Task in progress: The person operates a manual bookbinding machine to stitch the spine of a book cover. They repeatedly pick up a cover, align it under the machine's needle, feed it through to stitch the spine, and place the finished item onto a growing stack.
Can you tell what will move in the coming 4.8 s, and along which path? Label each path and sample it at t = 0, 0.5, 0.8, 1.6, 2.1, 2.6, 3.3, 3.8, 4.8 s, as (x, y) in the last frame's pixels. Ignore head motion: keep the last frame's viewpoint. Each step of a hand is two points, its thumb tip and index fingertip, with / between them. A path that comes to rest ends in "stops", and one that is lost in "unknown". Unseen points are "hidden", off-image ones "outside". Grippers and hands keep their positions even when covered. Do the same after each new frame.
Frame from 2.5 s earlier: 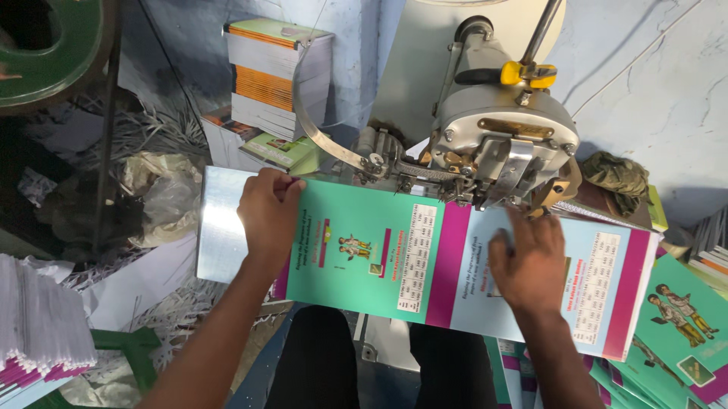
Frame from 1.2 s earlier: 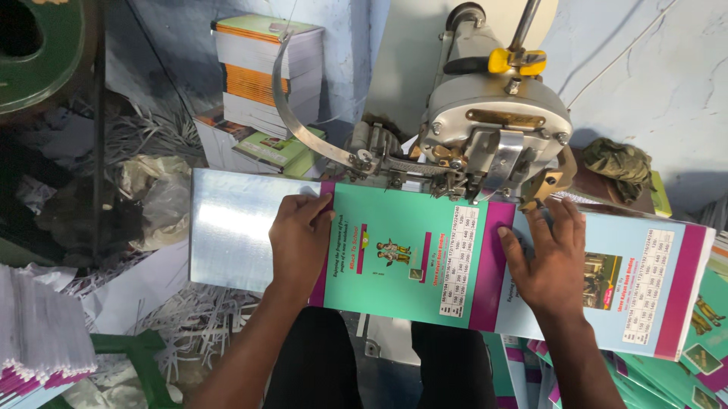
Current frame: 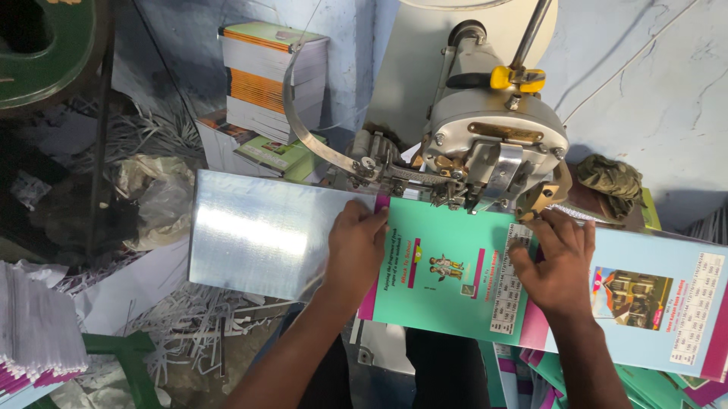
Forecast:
green and blue booklet with magenta stripes: (541, 282) (548, 284) (551, 286) (580, 293) (587, 293) (601, 296) (614, 296) (643, 302) outside
left hand: (385, 225)/(389, 212) (389, 226)/(394, 213) (392, 226)/(397, 213) (422, 246)/(425, 222) (430, 255)/(432, 225) (436, 260)/(438, 225) (432, 261)/(441, 228) (449, 262)/(469, 227) (519, 291)/(531, 249)
right hand: (515, 249)/(526, 223) (519, 249)/(529, 222) (505, 243)/(523, 217) (488, 258)/(508, 212) (496, 260)/(517, 218) (504, 260)/(525, 220) (574, 283)/(568, 222) (624, 300)/(604, 243) outside

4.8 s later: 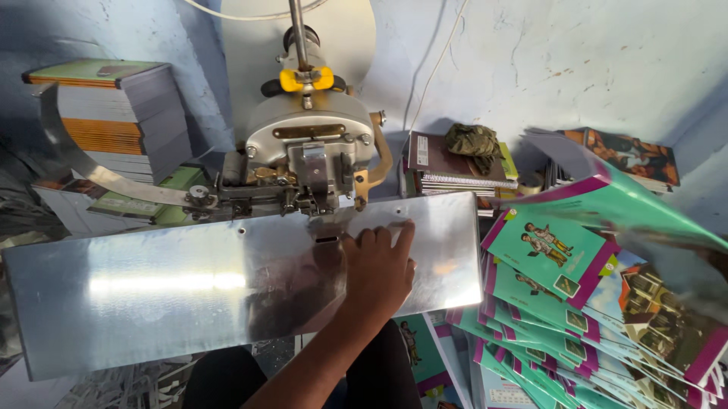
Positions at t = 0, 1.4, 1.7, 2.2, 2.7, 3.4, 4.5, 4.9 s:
green and blue booklet with magenta stripes: (631, 216) (590, 262) (590, 262) (590, 262) (590, 262) (590, 262) hidden hidden
left hand: (411, 263)/(409, 223) (411, 258)/(412, 218) (411, 260)/(414, 220) (369, 264)/(370, 236) (260, 268)/(246, 237) (143, 295)/(93, 262) outside outside
right hand: (641, 282)/(652, 280) (559, 234)/(566, 226) (508, 205)/(516, 181) (420, 219)/(427, 188) (333, 253)/(331, 223) (171, 273)/(150, 233) (147, 284)/(132, 243) (147, 284)/(134, 242)

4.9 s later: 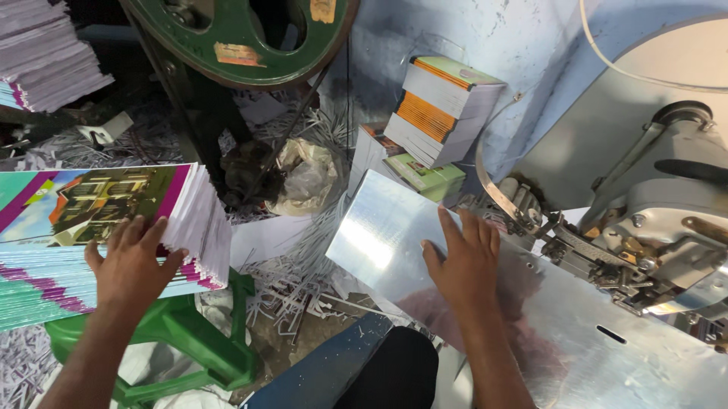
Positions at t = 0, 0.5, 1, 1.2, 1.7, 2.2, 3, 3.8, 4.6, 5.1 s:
green and blue booklet with magenta stripes: (51, 207) (56, 212) (77, 219) (91, 219) (138, 228) (150, 227) (169, 230) (214, 240) (279, 240) (325, 218)
left hand: (183, 254)/(161, 219) (164, 257)/(166, 228) (218, 253)/(218, 232) (244, 251)/(245, 229) (290, 276)/(284, 256) (259, 221)/(248, 201) (261, 197)/(240, 182) (283, 185)/(270, 183) (201, 135)/(175, 136) (160, 141)/(173, 149)
right hand: (425, 242)/(441, 208) (425, 244)/(442, 210) (421, 240)/(438, 210) (380, 240)/(389, 219) (297, 242)/(288, 245) (306, 253)/(303, 235) (322, 266)/(334, 239) (365, 292)/(353, 288) (458, 320)/(433, 313) (494, 323)/(478, 317)

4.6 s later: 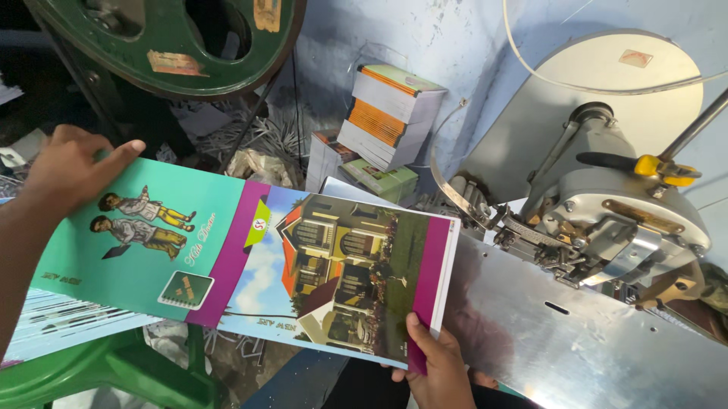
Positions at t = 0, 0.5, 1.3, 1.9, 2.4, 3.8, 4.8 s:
green and blue booklet with magenta stripes: (233, 256) (280, 228) (295, 254) (294, 283) (286, 266) (328, 228) (343, 231)
left hand: (137, 154)/(107, 156) (90, 162)/(106, 169) (127, 161)/(132, 143) (148, 180)/(161, 168) (125, 178)/(128, 159) (204, 150)/(205, 133) (237, 151)/(239, 136)
right hand: (416, 314)/(393, 311) (449, 313)/(434, 309) (490, 333)/(475, 320) (470, 356)/(465, 313) (473, 339)/(452, 319) (506, 274)/(487, 266) (515, 271)/(504, 268)

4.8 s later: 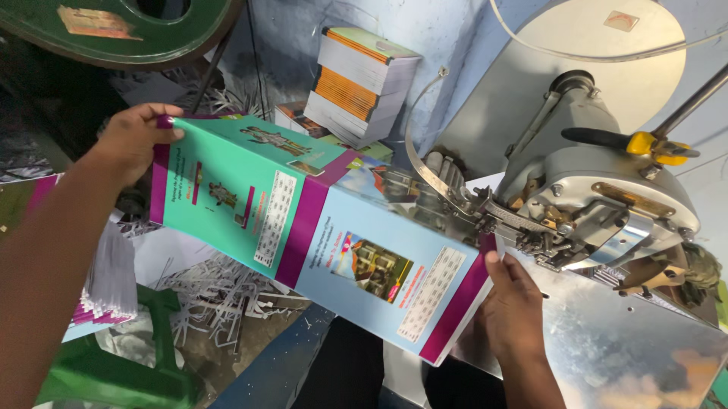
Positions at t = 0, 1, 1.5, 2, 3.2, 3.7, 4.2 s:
green and blue booklet with magenta stripes: (309, 222) (342, 239) (367, 245) (380, 251) (381, 253) (384, 252) (387, 256)
left hand: (180, 133)/(181, 115) (237, 147)/(243, 135) (257, 151)/(264, 138) (267, 157)/(276, 146) (268, 157)/(277, 145) (268, 156)/(277, 144) (273, 161)/(278, 141)
right hand: (495, 257)/(483, 253) (523, 273)/(522, 268) (564, 275)/(564, 267) (583, 273)/(587, 272) (561, 284)/(572, 259) (566, 285)/(577, 259) (540, 274)/(556, 252)

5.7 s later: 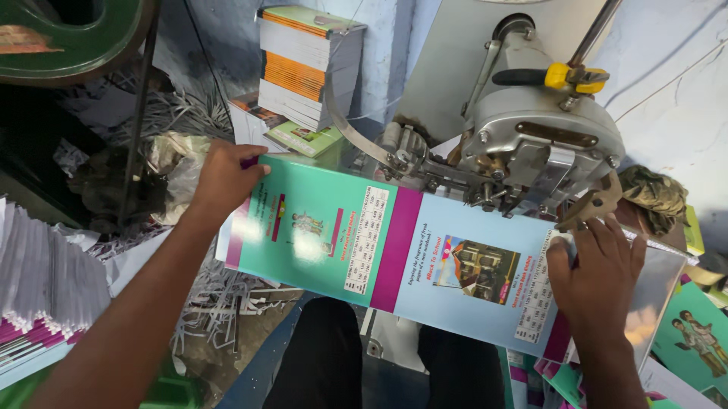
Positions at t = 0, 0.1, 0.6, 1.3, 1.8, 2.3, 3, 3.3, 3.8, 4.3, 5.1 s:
green and blue booklet with magenta stripes: (396, 250) (399, 251) (422, 258) (449, 265) (453, 266) (494, 276) (518, 282) (519, 283) (543, 287) (571, 296) (581, 299)
left hand: (267, 171)/(264, 149) (268, 171)/(265, 147) (288, 178)/(284, 154) (312, 184)/(308, 160) (303, 201)/(301, 190) (339, 211)/(348, 197) (361, 220)/(370, 202) (362, 221)/(370, 204) (383, 224)/(394, 207) (410, 234)/(423, 215) (420, 237)/(432, 219)
right hand: (555, 246)/(574, 234) (548, 242)/(568, 228) (518, 248)/(536, 214) (546, 254)/(571, 236) (548, 252)/(573, 227) (504, 244)/(542, 212) (524, 250)/(563, 220) (524, 250)/(565, 223) (514, 247)/(543, 213) (528, 254)/(549, 214) (531, 253)/(561, 218)

